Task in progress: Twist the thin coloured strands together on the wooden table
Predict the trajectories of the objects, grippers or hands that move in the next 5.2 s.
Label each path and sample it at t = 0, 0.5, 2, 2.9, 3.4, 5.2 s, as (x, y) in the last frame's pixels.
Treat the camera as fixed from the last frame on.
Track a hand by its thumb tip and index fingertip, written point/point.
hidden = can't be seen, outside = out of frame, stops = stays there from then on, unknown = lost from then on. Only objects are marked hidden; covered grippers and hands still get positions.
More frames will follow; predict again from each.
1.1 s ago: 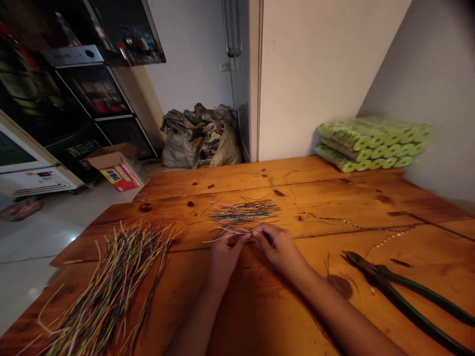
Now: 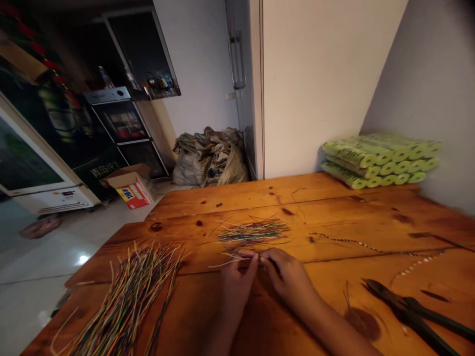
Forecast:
small bunch of thin coloured strands: (251, 256) (254, 255) (255, 253) (253, 253) (255, 254) (267, 250)
left hand: (255, 254)/(257, 255) (254, 252)/(257, 251) (255, 251)/(257, 256) (255, 252)/(258, 256) (255, 252)/(257, 256) (93, 322)/(70, 348)
right hand: (265, 257)/(261, 264) (267, 255)/(262, 259) (267, 247)/(267, 262) (263, 255)/(263, 253) (265, 253)/(263, 244) (281, 239)/(268, 246)

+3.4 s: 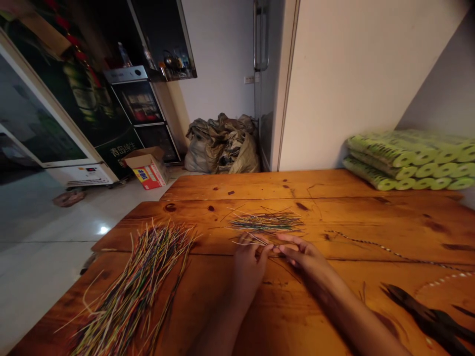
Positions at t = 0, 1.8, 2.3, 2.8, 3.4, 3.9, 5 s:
small bunch of thin coloured strands: (267, 245) (281, 243) (279, 243) (282, 242) (280, 236) (287, 234) (299, 344)
left hand: (268, 243)/(269, 247) (116, 287)/(98, 305) unknown
right hand: (279, 246)/(276, 237) (298, 234)/(282, 239) (280, 250)/(274, 242) (284, 246)/(281, 247) (283, 233)/(280, 239) (285, 211)/(282, 215) outside

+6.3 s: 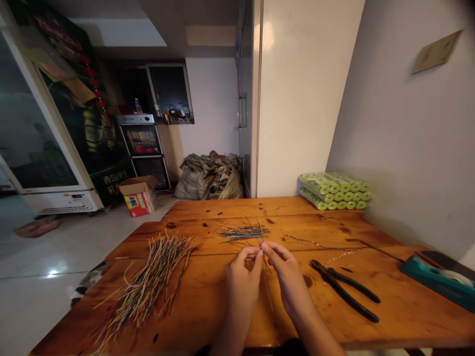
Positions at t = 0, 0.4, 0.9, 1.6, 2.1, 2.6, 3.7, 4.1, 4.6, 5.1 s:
small bunch of thin coloured strands: (262, 249) (268, 254) (268, 254) (267, 254) (271, 258) (266, 253) (266, 265) (260, 269) (243, 242) (248, 243)
left hand: (260, 252)/(263, 253) (262, 254)/(262, 255) (269, 257)/(266, 258) (268, 257)/(265, 256) (275, 273)/(275, 273) (262, 252)/(262, 250) (268, 263)/(272, 265) (265, 266)/(266, 270) (239, 235)/(239, 232) (248, 239)/(249, 241)
right hand: (264, 247)/(261, 246) (297, 239)/(295, 236) (271, 246)/(271, 245) (272, 247)/(269, 248) (273, 246)/(270, 248) (272, 248)/(270, 250) (269, 265)/(272, 281) (263, 269)/(263, 281) (260, 247)/(260, 248) (267, 238)/(266, 239)

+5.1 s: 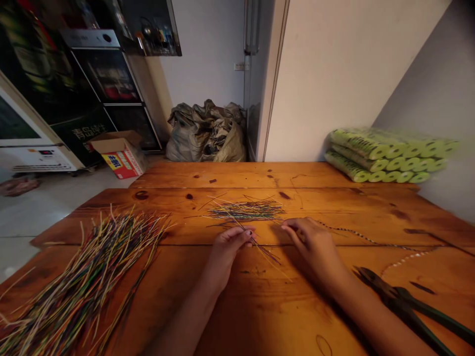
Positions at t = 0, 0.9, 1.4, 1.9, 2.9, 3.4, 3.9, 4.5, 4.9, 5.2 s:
small bunch of thin coloured strands: (252, 238) (255, 241) (253, 238) (246, 231) (255, 239) (263, 248) (254, 237) stops
short thin dark tie wire: (337, 276) (337, 276) (337, 276) (337, 276) (337, 276) (337, 276) (337, 276) (338, 278) (356, 315) (365, 329)
left hand: (253, 231)/(254, 232) (257, 234)/(257, 237) (249, 229)/(250, 233) (237, 223)/(236, 222) (250, 232)/(251, 233) (266, 249)/(268, 246) (254, 233)/(254, 235) stops
right hand: (286, 227)/(282, 228) (269, 247)/(264, 246) (271, 245)/(265, 243) (279, 239)/(272, 234) (274, 237)/(262, 250) (270, 251)/(266, 266) (390, 354)/(356, 324) (366, 320)/(339, 281) outside/(353, 328) unknown

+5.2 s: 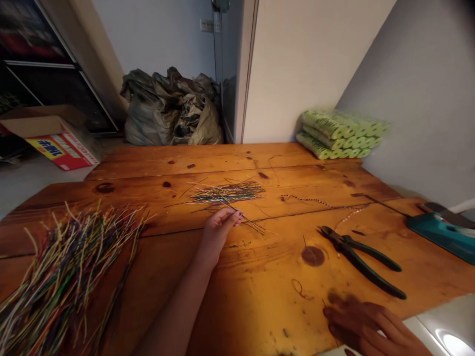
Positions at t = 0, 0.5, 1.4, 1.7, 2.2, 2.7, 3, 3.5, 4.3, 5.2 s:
small bunch of thin coloured strands: (240, 216) (242, 217) (245, 220) (247, 219) (247, 221) (246, 229) (242, 226) stops
short thin dark tie wire: (324, 267) (340, 287) (252, 222) (251, 224) hidden hidden hidden hidden hidden hidden
left hand: (242, 212)/(242, 216) (244, 213)/(243, 217) (248, 220)/(248, 223) (249, 221)/(249, 218) (252, 224)/(254, 224) (257, 232)/(254, 229) (252, 225)/(247, 229) (249, 222)/(251, 221) stops

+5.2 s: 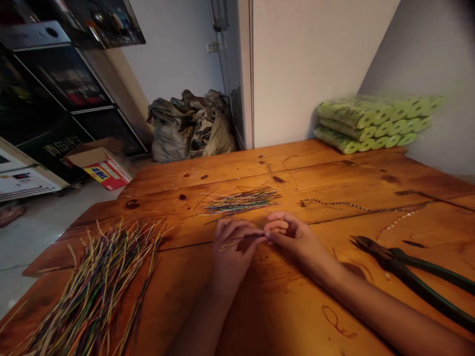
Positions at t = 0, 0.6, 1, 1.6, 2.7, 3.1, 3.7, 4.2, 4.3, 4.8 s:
right hand: (267, 232)/(270, 220) (266, 233)/(272, 226) (265, 235)/(269, 228) (267, 238)/(268, 231) (270, 227)/(273, 221) (268, 232)/(272, 228) (267, 233)/(272, 226) (266, 231)/(270, 226) (267, 231)/(271, 225) (270, 234)/(272, 232)

